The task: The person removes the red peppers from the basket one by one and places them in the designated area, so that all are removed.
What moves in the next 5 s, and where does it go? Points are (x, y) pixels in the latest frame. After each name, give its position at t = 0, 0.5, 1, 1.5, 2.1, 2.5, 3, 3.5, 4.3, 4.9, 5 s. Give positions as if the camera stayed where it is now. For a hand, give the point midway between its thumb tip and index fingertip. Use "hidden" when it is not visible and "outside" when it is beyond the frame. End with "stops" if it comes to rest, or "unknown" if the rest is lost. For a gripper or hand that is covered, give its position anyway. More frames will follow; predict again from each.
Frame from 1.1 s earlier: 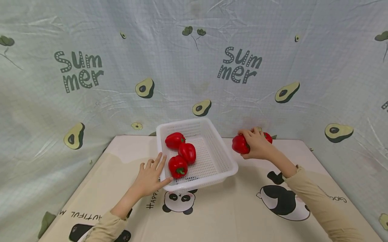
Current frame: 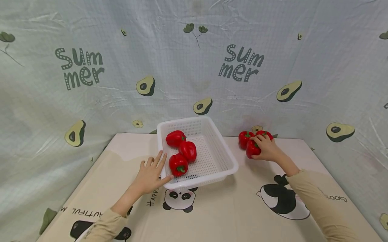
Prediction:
right hand: (249, 148) (247, 149) (247, 151) (246, 152) (246, 152) (246, 148) (238, 142) (211, 128) (186, 128) (182, 142) (182, 144)

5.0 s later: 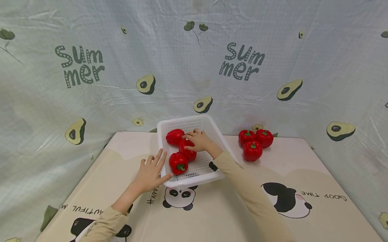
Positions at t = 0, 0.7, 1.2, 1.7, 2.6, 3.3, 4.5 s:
red bell pepper: (188, 150) (189, 151) (192, 152) (194, 152) (192, 146) (203, 147) (248, 163)
right hand: (182, 143) (184, 148) (185, 151) (187, 151) (183, 146) (194, 149) (240, 162)

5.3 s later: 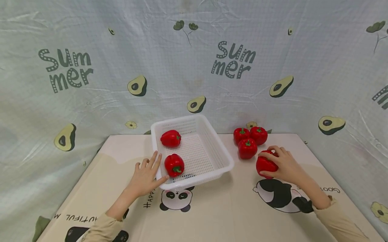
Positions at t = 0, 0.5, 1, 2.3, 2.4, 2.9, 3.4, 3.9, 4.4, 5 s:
red bell pepper: (267, 165) (271, 160) (270, 154) (263, 148) stops
right hand: (259, 165) (263, 161) (265, 153) (259, 146) (259, 146) (259, 146) (259, 147) (256, 150) (238, 151) (202, 159)

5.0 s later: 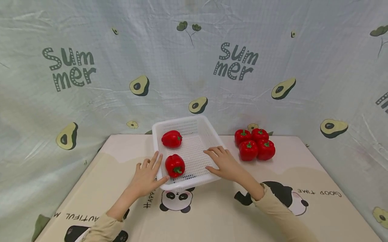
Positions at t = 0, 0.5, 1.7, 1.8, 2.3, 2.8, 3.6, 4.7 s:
red bell pepper: (175, 166) (175, 166) (176, 166) (176, 167) (181, 166) (183, 165) (182, 162) (194, 158)
right hand: (203, 160) (186, 161) (175, 168) (175, 168) (178, 168) (178, 168) (178, 166) (190, 162)

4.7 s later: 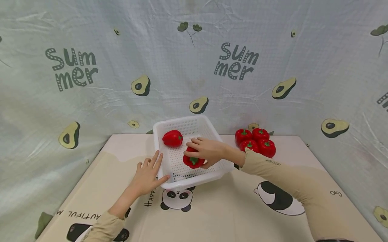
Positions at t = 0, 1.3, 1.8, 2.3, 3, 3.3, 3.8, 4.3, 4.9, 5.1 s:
red bell pepper: (194, 157) (222, 162) (236, 166) (249, 169) (254, 167) stops
right hand: (190, 161) (216, 165) (230, 169) (242, 170) (247, 168) stops

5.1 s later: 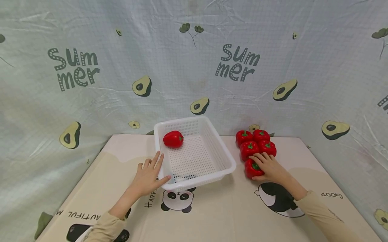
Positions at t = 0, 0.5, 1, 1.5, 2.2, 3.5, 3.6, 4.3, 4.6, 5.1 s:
right hand: (248, 169) (246, 166) (234, 155) (213, 138) (185, 128) (171, 139) (171, 140) (172, 141) (174, 141) (176, 140)

